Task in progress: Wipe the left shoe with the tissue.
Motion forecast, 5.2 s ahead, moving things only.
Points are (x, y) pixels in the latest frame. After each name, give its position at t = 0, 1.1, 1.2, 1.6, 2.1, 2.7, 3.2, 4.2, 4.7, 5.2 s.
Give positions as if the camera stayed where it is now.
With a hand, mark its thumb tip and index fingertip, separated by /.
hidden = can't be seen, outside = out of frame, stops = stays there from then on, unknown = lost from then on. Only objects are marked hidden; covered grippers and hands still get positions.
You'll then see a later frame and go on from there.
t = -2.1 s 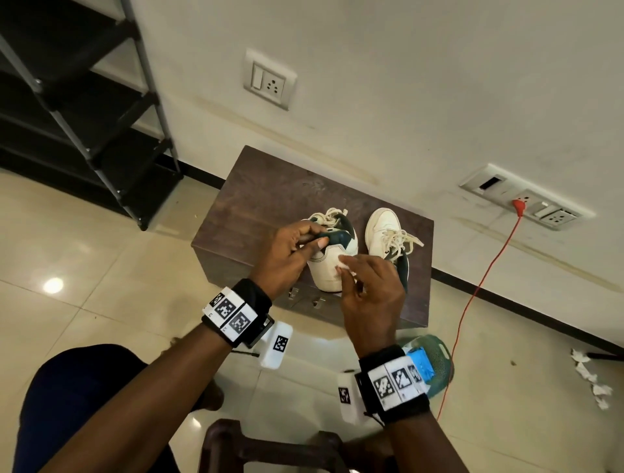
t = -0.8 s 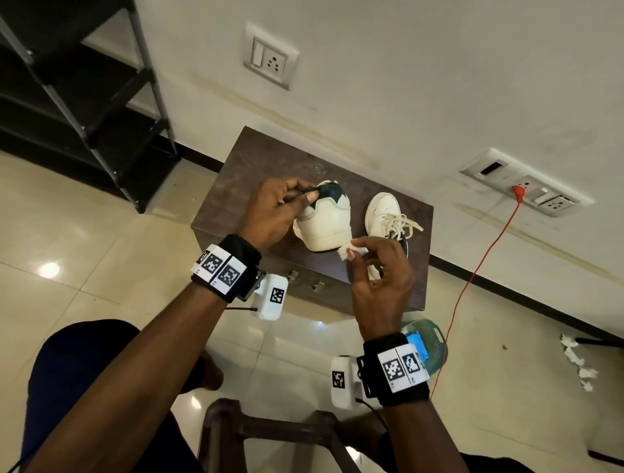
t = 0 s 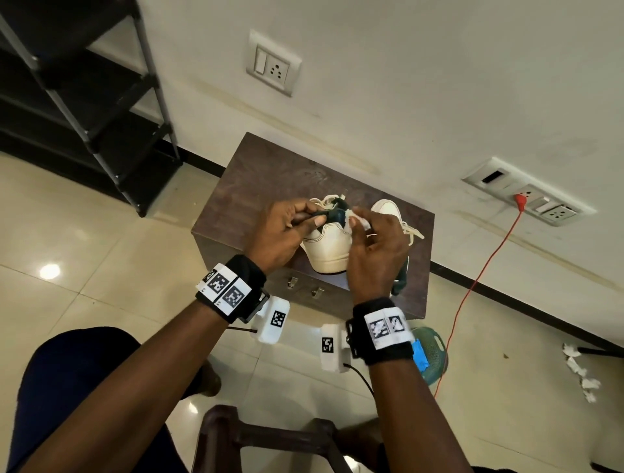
white sneaker with dark green lining: (328, 235) (334, 237) (337, 238) (336, 237) (342, 233) (314, 234) (292, 222) (289, 216) (296, 219) (295, 221)
small white tissue: (356, 220) (352, 246) (367, 245) (352, 267) (365, 276) (336, 242) (300, 231) (266, 229) (269, 257) (291, 247)
left hand: (320, 219)/(322, 217) (323, 225)/(327, 222) (328, 226)/(333, 223) (327, 224)/(333, 220) (330, 223)/(335, 219) (289, 230)/(294, 223) (263, 223)/(264, 208) (259, 216)/(265, 221) (271, 215)/(272, 224) (272, 209)/(270, 222)
right hand: (358, 219)/(358, 210) (355, 252)/(351, 243) (371, 248)/(369, 237) (354, 272)/(350, 260) (362, 277)/(365, 267) (335, 244)/(337, 236) (296, 231)/(300, 222) (275, 236)/(267, 222) (277, 260)/(271, 251) (293, 250)/(288, 238)

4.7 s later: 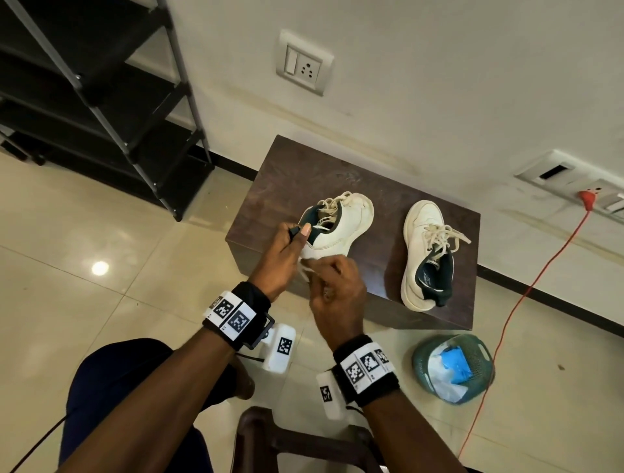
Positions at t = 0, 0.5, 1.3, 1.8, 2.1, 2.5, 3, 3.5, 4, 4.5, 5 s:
white sneaker with dark green lining: (332, 228) (332, 230) (335, 231) (339, 228) (337, 226) (331, 230) (322, 231) (323, 230) (327, 237) (319, 236) (316, 231)
small white tissue: (305, 269) (328, 258) (327, 272) (337, 271) (342, 257) (351, 227) (319, 247) (303, 236) (313, 238) (323, 236) (318, 233)
left hand: (307, 225)/(307, 233) (308, 219)/(306, 232) (305, 222)/(308, 229) (310, 222)/(313, 229) (308, 221)/(312, 229) (304, 224)/(303, 231) (315, 253)/(292, 237) (305, 263)/(290, 245) (309, 275)/(291, 247) (311, 262)/(288, 245) (296, 253)/(296, 243)
right hand: (314, 271)/(308, 263) (331, 261)/(325, 249) (328, 275)/(326, 263) (333, 270)/(335, 258) (340, 259)/(342, 247) (346, 228)/(351, 218) (325, 248)/(317, 237) (321, 242)/(309, 229) (329, 249)/(316, 240) (335, 240)/(324, 232) (326, 238)/(318, 228)

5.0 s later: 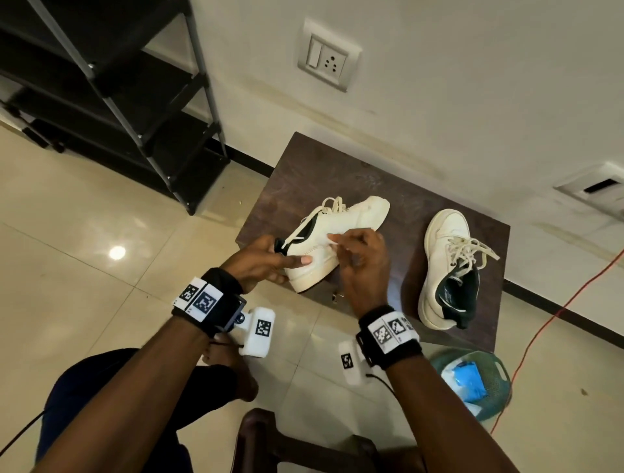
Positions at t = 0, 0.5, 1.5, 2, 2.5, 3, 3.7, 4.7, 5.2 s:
white sneaker with dark green lining: (331, 240) (328, 238) (325, 231) (329, 237) (329, 242) (343, 244) (345, 250) (338, 240) (337, 242)
small white tissue: (332, 242) (349, 246) (316, 258) (343, 231) (336, 234) (313, 257) (373, 238) (356, 239) (370, 225)
left hand: (308, 262)/(309, 251) (306, 256)/(306, 248) (305, 250)/(305, 246) (309, 258)/(307, 250) (304, 226)/(310, 242) (328, 278)/(318, 263) (340, 269)/(319, 261) (328, 252)/(316, 257) (325, 250)/(316, 253)
right hand: (342, 247)/(333, 237) (352, 249)/(346, 237) (325, 265)/(315, 256) (351, 233)/(340, 224) (348, 239)/(336, 228) (324, 265)/(313, 253) (376, 246)/(368, 236) (366, 248)/(357, 237) (385, 236)/(373, 223)

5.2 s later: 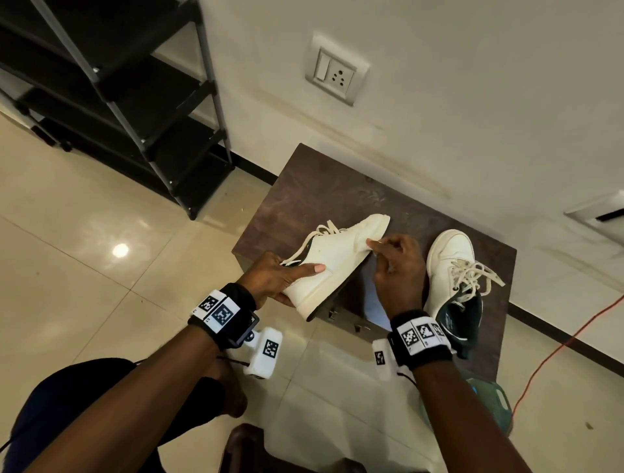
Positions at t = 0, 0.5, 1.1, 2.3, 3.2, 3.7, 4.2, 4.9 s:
white sneaker with dark green lining: (335, 259) (340, 266) (343, 277) (343, 258) (337, 272) (339, 274) (335, 273) (345, 270)
small white tissue: (371, 244) (393, 243) (363, 266) (392, 251) (395, 250) (377, 301) (391, 293) (362, 278)
left hand: (322, 268)/(313, 270) (323, 280)/(310, 272) (328, 295)/(311, 275) (326, 269)/(315, 261) (302, 287)/(313, 239) (297, 293)/(299, 235) (333, 305)/(309, 281) (350, 271)/(333, 278)
right hand: (385, 256)/(373, 242) (399, 252)/(394, 238) (370, 283)/(366, 264) (399, 263)/(395, 247) (398, 263)/(404, 258) (385, 310)/(379, 300) (389, 295)/(392, 284) (372, 292)/(365, 277)

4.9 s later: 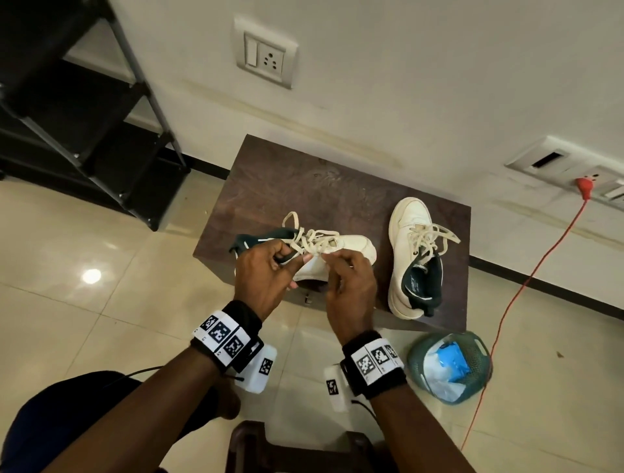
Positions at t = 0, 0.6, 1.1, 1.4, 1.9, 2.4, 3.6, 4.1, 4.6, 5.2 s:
white sneaker with dark green lining: (304, 254) (305, 253) (304, 247) (303, 248) (301, 246) (300, 240) (307, 235) (313, 250) stops
small white tissue: (324, 258) (367, 239) (321, 251) (333, 238) (352, 245) (360, 233) (365, 218) (365, 246) (368, 252) (381, 268)
left hand: (309, 254)/(294, 263) (302, 239)/(286, 252) (298, 226)/(283, 241) (299, 229)/(283, 243) (297, 223)/(281, 237) (293, 213)/(280, 224) (308, 230)/(279, 226) (321, 256)/(286, 242) (316, 267)/(289, 250) (319, 234)/(296, 236)
right hand: (336, 270)/(326, 257) (378, 253)/(368, 238) (339, 261)/(324, 251) (342, 252)/(332, 240) (358, 249)/(352, 239) (368, 236)/(361, 227) (370, 222)/(362, 213) (374, 259)/(363, 244) (373, 258)/(365, 247) (390, 273)/(381, 261)

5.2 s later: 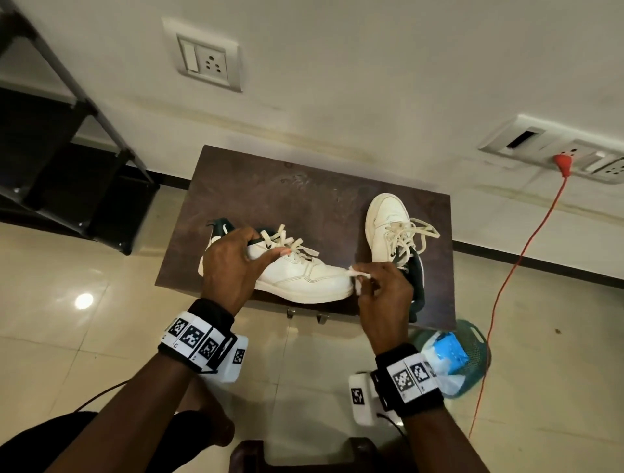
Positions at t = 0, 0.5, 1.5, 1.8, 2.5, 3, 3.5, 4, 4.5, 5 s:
white sneaker with dark green lining: (281, 268) (283, 265) (282, 253) (277, 248) stops
small white tissue: (357, 276) (333, 285) (338, 300) (328, 302) (316, 262) (299, 257) (308, 276) (305, 304) (314, 311) (300, 310)
left hand: (285, 249)/(260, 253) (287, 245)/(263, 249) (289, 262)/(257, 245) (291, 273)/(254, 225) (283, 241)/(260, 237) (281, 244)/(260, 238) (283, 246)/(262, 240) (282, 249)/(260, 243) (295, 276)/(259, 235) (294, 276)/(263, 237)
right hand: (367, 280)/(356, 269) (348, 296)/(335, 279) (343, 305)/(341, 287) (331, 304)/(338, 290) (319, 267)/(313, 257) (310, 262)/(298, 253) (323, 280)/(308, 273) (319, 311)/(301, 302) (324, 313)/(312, 303) (311, 315)/(301, 306)

